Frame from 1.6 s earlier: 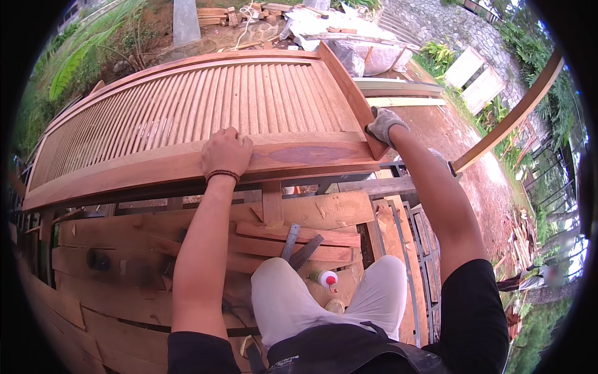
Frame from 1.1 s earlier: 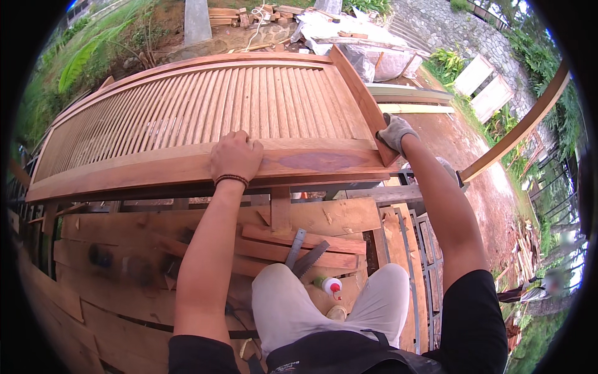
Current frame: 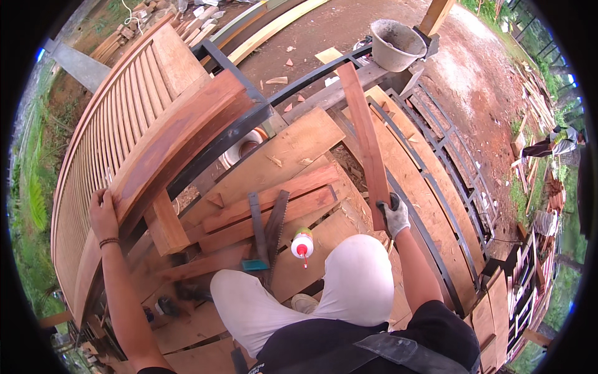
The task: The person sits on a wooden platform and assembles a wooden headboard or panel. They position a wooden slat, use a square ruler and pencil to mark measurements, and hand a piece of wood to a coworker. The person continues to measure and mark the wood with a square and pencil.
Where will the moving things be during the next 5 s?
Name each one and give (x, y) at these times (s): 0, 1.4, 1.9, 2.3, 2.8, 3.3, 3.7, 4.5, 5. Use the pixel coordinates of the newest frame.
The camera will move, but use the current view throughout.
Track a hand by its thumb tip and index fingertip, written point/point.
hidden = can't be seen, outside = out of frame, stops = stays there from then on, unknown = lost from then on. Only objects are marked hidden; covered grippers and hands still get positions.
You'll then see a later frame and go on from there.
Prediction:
reddish wooden slat: (365, 145) (305, 158) stops
reddish wooden slat: (271, 197) (305, 154) (250, 17) (179, 46) (172, 53) (299, 20) (328, 153) (323, 143) (323, 143)
brown wooden slat: (269, 219) (269, 219) (269, 219) (269, 219) (269, 219) (269, 219) (269, 219) (255, 219) (296, 193)
left hand: (105, 191)/(104, 192) (113, 190)/(113, 193) (115, 186)/(116, 189) (117, 184)/(119, 188) (114, 185)/(116, 189) (115, 183)/(116, 186) (108, 188)/(107, 190) (108, 185)/(106, 187) (112, 187)/(113, 190)
right hand: (381, 202)/(385, 196) (379, 157)/(383, 149) (312, 47)/(313, 42) (204, 47)/(218, 36) (197, 46)/(210, 34) (365, 63)/(363, 51) (346, 168)/(347, 160) (316, 190)/(312, 184) (381, 198)/(383, 190)

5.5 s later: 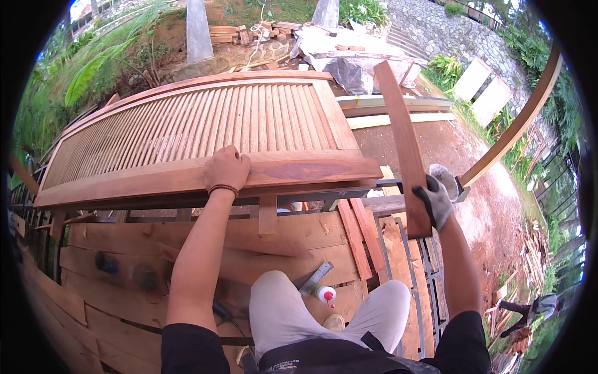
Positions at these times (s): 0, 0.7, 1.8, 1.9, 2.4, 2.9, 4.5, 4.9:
brown wooden slat: (406, 148) (351, 117) (354, 118) (362, 121) (493, 250) (513, 321) (337, 86) (326, 82)
left hand: (242, 157)/(235, 159) (245, 155)/(238, 158) (247, 157)/(240, 160) (247, 156)/(241, 160) (235, 150)/(229, 150) (233, 148)/(226, 150) (247, 194)/(225, 178) (240, 177)/(218, 160)
right hand: (416, 188)/(414, 179) (361, 133)/(366, 128) (366, 141)/(368, 136) (372, 146)/(370, 140) (449, 279)/(452, 259) (480, 310)/(474, 315) (358, 176)/(365, 152) (348, 157)/(355, 138)

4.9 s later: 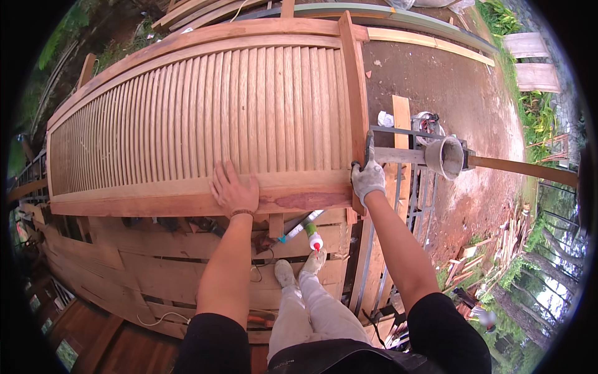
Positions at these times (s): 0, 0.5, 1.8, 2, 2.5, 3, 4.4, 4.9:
brown wooden slat: (357, 108) (362, 114) (391, 363) (398, 369) (408, 371) (391, 354) (403, 367) (396, 364)
left hand: (250, 175)/(226, 159) (238, 165)/(220, 153) (329, 277)/(324, 267) (322, 276)/(318, 267) (325, 284)/(319, 276) (324, 286)/(318, 280) (319, 289)/(313, 285) (301, 282)/(295, 279)
right hand: (358, 163)/(373, 139) (347, 180)/(360, 157) (381, 360)/(376, 359) (387, 366)/(383, 365) (397, 370)/(395, 366) (380, 354)/(374, 353) (393, 367)/(390, 366) (386, 364)/(384, 363)

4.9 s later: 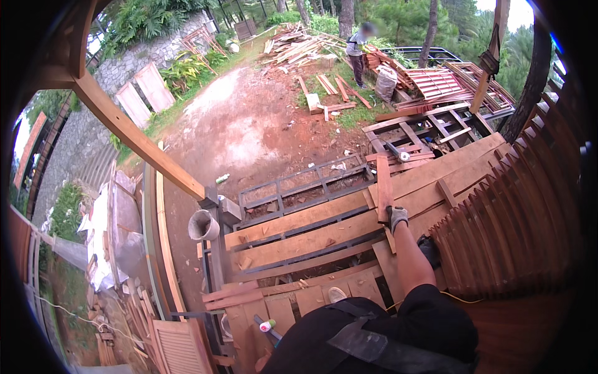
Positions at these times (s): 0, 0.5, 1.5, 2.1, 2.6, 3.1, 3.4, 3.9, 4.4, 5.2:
brown wooden slat: (384, 189) (378, 204) (335, 224) (352, 193) (335, 152) (322, 137) (320, 132) (316, 124) (311, 124) (310, 126)
bundle of wooden slats: hidden hidden hidden hidden (292, 89) (292, 89) (292, 89) (306, 96) (305, 98) (300, 105)
left hand: (273, 348)/(273, 351) (274, 363)/(275, 364) (260, 349)/(263, 349) (247, 267)/(249, 268) (251, 250)/(252, 252) (248, 221)/(250, 223) (273, 144)/(277, 149) (308, 130)/(308, 133) (305, 131)/(306, 133) (300, 134)/(300, 136)
right hand: (386, 206)/(386, 210) (386, 221)/(386, 224) (348, 233)/(351, 234) (351, 206)/(352, 209) (336, 167)/(339, 166) (322, 150)/(325, 149) (322, 148)/(326, 146) (316, 143)/(321, 140) (311, 140)/(315, 138) (309, 144)/(314, 141)

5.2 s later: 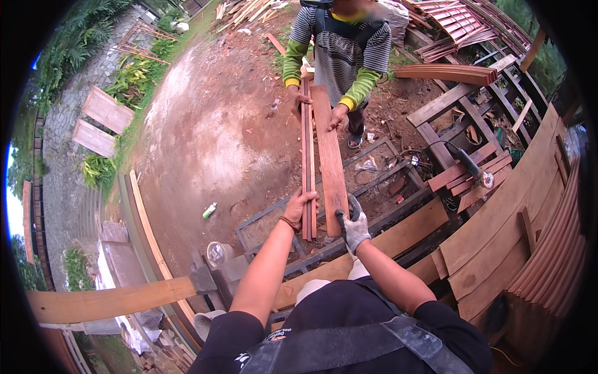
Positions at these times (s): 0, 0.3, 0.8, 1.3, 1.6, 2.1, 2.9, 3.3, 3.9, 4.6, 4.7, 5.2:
reddish wooden slat: outside outside outside outside outside outside outside outside (278, 369) outside outside outside
brown wooden slat: (330, 161) (338, 160) (348, 143) hidden hidden hidden hidden hidden hidden hidden hidden hidden
bundle of wooden slats: (307, 159) (267, 185) (249, 317) outside outside outside outside outside outside stops
left hand: (314, 193)/(314, 188) (287, 218)/(297, 211) (299, 306)/(307, 296) (308, 355)/(313, 343) outside/(314, 369) outside outside outside outside outside outside outside
right hand: (339, 211)/(347, 196) (348, 204)/(354, 191) (361, 178)/(362, 187) (287, 334)/(298, 333) (295, 372)/(299, 369) outside outside outside (299, 366)/(301, 359) outside/(284, 367) outside/(280, 365) outside/(255, 369)

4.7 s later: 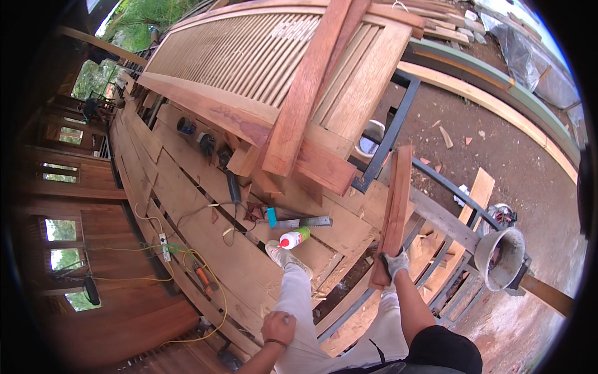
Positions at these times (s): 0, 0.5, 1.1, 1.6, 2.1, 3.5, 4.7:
reddish wooden slat: (388, 215) (412, 287) (284, 369) outside outside outside outside
reddish wooden slat: (399, 210) (419, 279) (279, 370) outside outside outside outside
left hand: (292, 317)/(288, 317) (334, 310)/(323, 304) (288, 352)/(294, 348) outside (368, 372)/(376, 365) outside outside
right hand: (381, 254)/(399, 246) (433, 310)/(434, 301) (363, 354)/(347, 345) outside/(326, 365) (335, 367)/(311, 358) outside outside

